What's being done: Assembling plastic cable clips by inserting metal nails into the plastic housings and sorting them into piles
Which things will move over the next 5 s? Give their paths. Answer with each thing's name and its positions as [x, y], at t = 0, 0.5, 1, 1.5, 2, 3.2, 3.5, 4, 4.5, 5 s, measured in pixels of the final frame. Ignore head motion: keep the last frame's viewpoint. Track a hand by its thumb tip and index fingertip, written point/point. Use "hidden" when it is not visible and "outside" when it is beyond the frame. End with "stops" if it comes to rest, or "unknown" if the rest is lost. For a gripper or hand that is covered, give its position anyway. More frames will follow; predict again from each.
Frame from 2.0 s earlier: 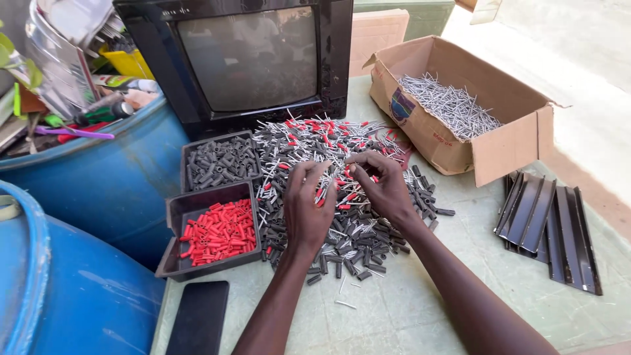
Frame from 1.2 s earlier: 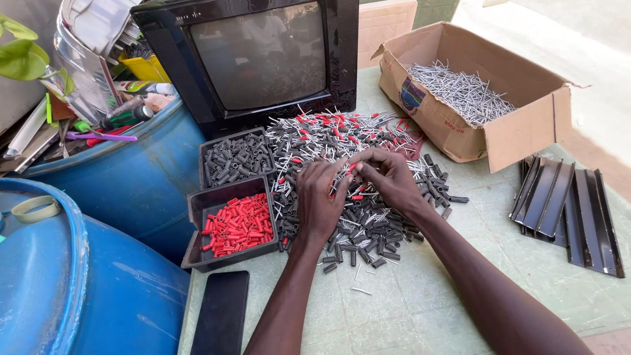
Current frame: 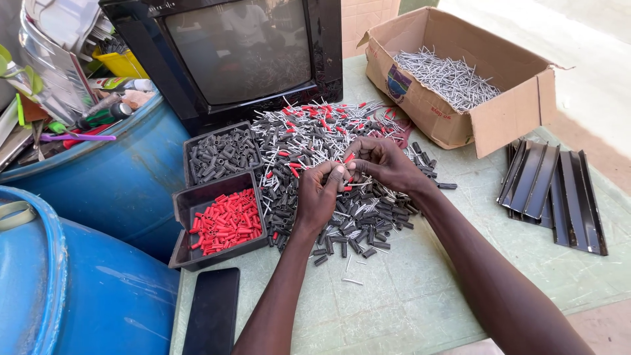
small bunch of metal nails: hidden hidden hidden hidden [354, 146] hidden hidden hidden [345, 159] [366, 145]
left hand: [341, 167]/[349, 180] [339, 168]/[343, 183] [341, 172]/[346, 186] [338, 169]/[345, 182] [342, 170]/[353, 174] [345, 186]/[344, 181] [334, 169]/[337, 171] [342, 168]/[345, 174] [342, 167]/[349, 168] [332, 165]/[341, 163]
right hand: [344, 165]/[341, 161] [345, 164]/[343, 161] [343, 157]/[340, 160] [342, 166]/[343, 167] [357, 142]/[355, 143] [356, 175]/[359, 169] [358, 149]/[356, 132] [338, 164]/[342, 164] [344, 152]/[341, 157] [364, 134]/[361, 148]

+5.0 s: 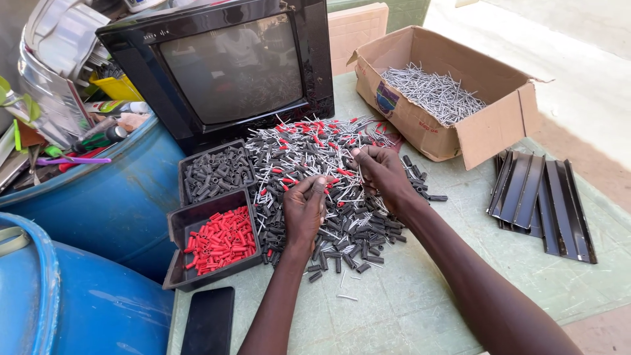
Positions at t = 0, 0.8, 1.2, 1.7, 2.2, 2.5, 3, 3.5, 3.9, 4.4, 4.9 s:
small bunch of metal nails: [355, 160] [459, 51] hidden hidden hidden hidden hidden hidden hidden hidden hidden
red plastic clip: hidden hidden hidden hidden hidden hidden [333, 180] [342, 171] [335, 180] [319, 179] [313, 179]
handful of red plastic clips: hidden hidden hidden [362, 202] [363, 189] [364, 181] hidden hidden hidden hidden hidden
left hand: [323, 180]/[332, 178] [327, 185]/[333, 192] [318, 185]/[324, 179] [334, 189]/[335, 186] [344, 212]/[335, 210] [335, 210]/[331, 213] [334, 215]/[332, 212] [330, 204]/[333, 207] [329, 185]/[334, 179] [316, 179]/[320, 174] [307, 178]/[311, 178]
right hand: [352, 150]/[350, 163] [453, 55]/[446, 61] [343, 161]/[336, 164] [344, 170]/[336, 185] [354, 165]/[367, 171] [353, 164]/[350, 165] [336, 184]/[333, 179] [344, 171]/[339, 170] [336, 180]/[336, 186] [335, 182]/[339, 193] [334, 194]/[336, 198]

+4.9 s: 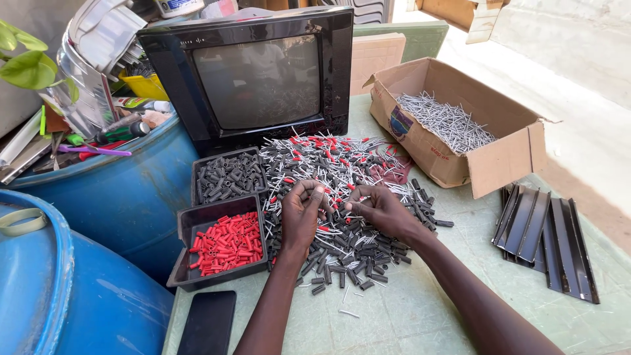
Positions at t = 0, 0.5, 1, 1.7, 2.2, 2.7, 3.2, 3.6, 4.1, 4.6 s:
red plastic clip: [325, 190] [315, 189] [317, 190] [339, 205] hidden hidden hidden hidden hidden hidden
red plastic clip: hidden hidden hidden hidden hidden hidden hidden [349, 189] [346, 185] [327, 191]
left hand: [321, 189]/[324, 189] [308, 186]/[312, 187] [311, 187]/[315, 190] [335, 195]/[336, 207] [344, 220]/[345, 217] [346, 222]/[347, 219] [343, 203]/[342, 202] [320, 195]/[322, 182] [327, 200]/[331, 188] [324, 188]/[330, 186]
right hand: [346, 206]/[347, 211] [362, 198]/[352, 181] [444, 102]/[446, 107] [332, 207]/[331, 209] [366, 172]/[360, 190] [354, 208]/[350, 210] [339, 194]/[344, 216] [370, 176]/[364, 183] [351, 193]/[352, 191] [327, 203]/[329, 211]

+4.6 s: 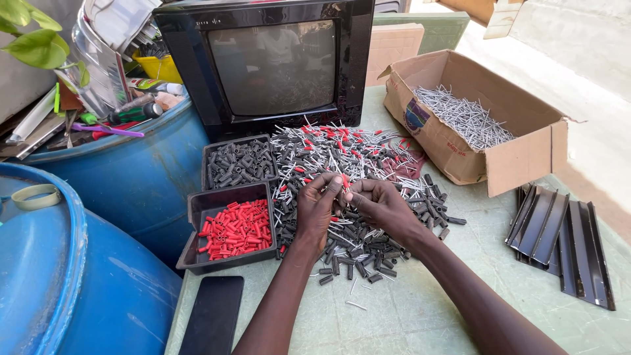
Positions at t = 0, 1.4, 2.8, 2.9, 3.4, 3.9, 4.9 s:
red plastic clip: [345, 181] [310, 178] [345, 179] [348, 180] hidden hidden hidden
left hand: [341, 179]/[346, 176] [302, 166]/[310, 173] [340, 179]/[345, 176] [344, 178]/[348, 172] [330, 221]/[337, 222] [338, 178]/[340, 178] [343, 181]/[348, 184]
right hand: [344, 194]/[345, 202] [343, 205]/[344, 212] [347, 188]/[342, 189] [358, 184]/[353, 187] [374, 169]/[370, 183] [343, 198]/[338, 202] [352, 190]/[345, 205]

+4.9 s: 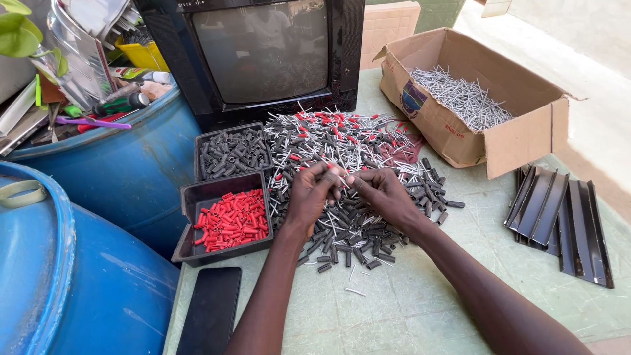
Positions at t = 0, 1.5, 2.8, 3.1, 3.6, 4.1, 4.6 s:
small bunch of metal nails: [344, 180] [483, 63] hidden hidden hidden hidden hidden
left hand: [339, 170]/[345, 173] [327, 166]/[336, 176] [350, 184]/[353, 167] [347, 189]/[355, 187] [326, 181]/[330, 163] [352, 206]/[352, 182] [342, 206]/[348, 187]
right hand: [348, 179]/[342, 194] [478, 81]/[472, 88] [368, 149]/[374, 174] [264, 163]/[289, 188] [261, 189]/[246, 175] [372, 181]/[364, 175] [357, 193]/[356, 187]

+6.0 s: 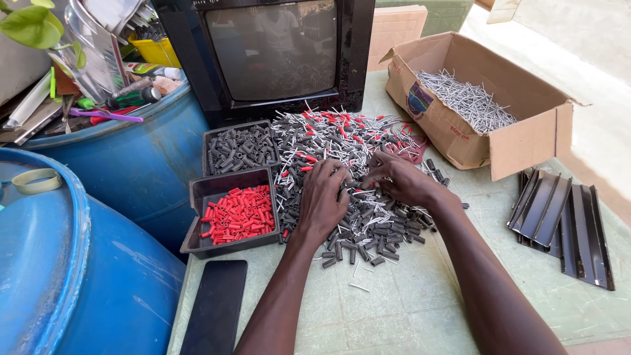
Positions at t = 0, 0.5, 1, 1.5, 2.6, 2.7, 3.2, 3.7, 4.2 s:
red plastic clip with nail: hidden [377, 160] [400, 154] hidden hidden hidden hidden hidden hidden
red plastic clip with nail: hidden [385, 182] [385, 182] [383, 183] [373, 159] [368, 162] [348, 178] [340, 175] [330, 176]
left hand: [343, 194]/[348, 186] [351, 192]/[362, 190] [349, 197]/[358, 193] [350, 193]/[356, 189] [322, 163]/[327, 173] [324, 161]/[331, 169] [343, 166]/[346, 167] [330, 158]/[340, 164] [314, 158]/[329, 160]
right hand: [373, 186]/[370, 189] [377, 157]/[370, 154] [401, 155]/[389, 147] [384, 185]/[386, 184] [375, 158]/[371, 158] [370, 163]/[366, 163] [347, 176]/[351, 184] [341, 180]/[351, 194] [341, 194]/[356, 210]

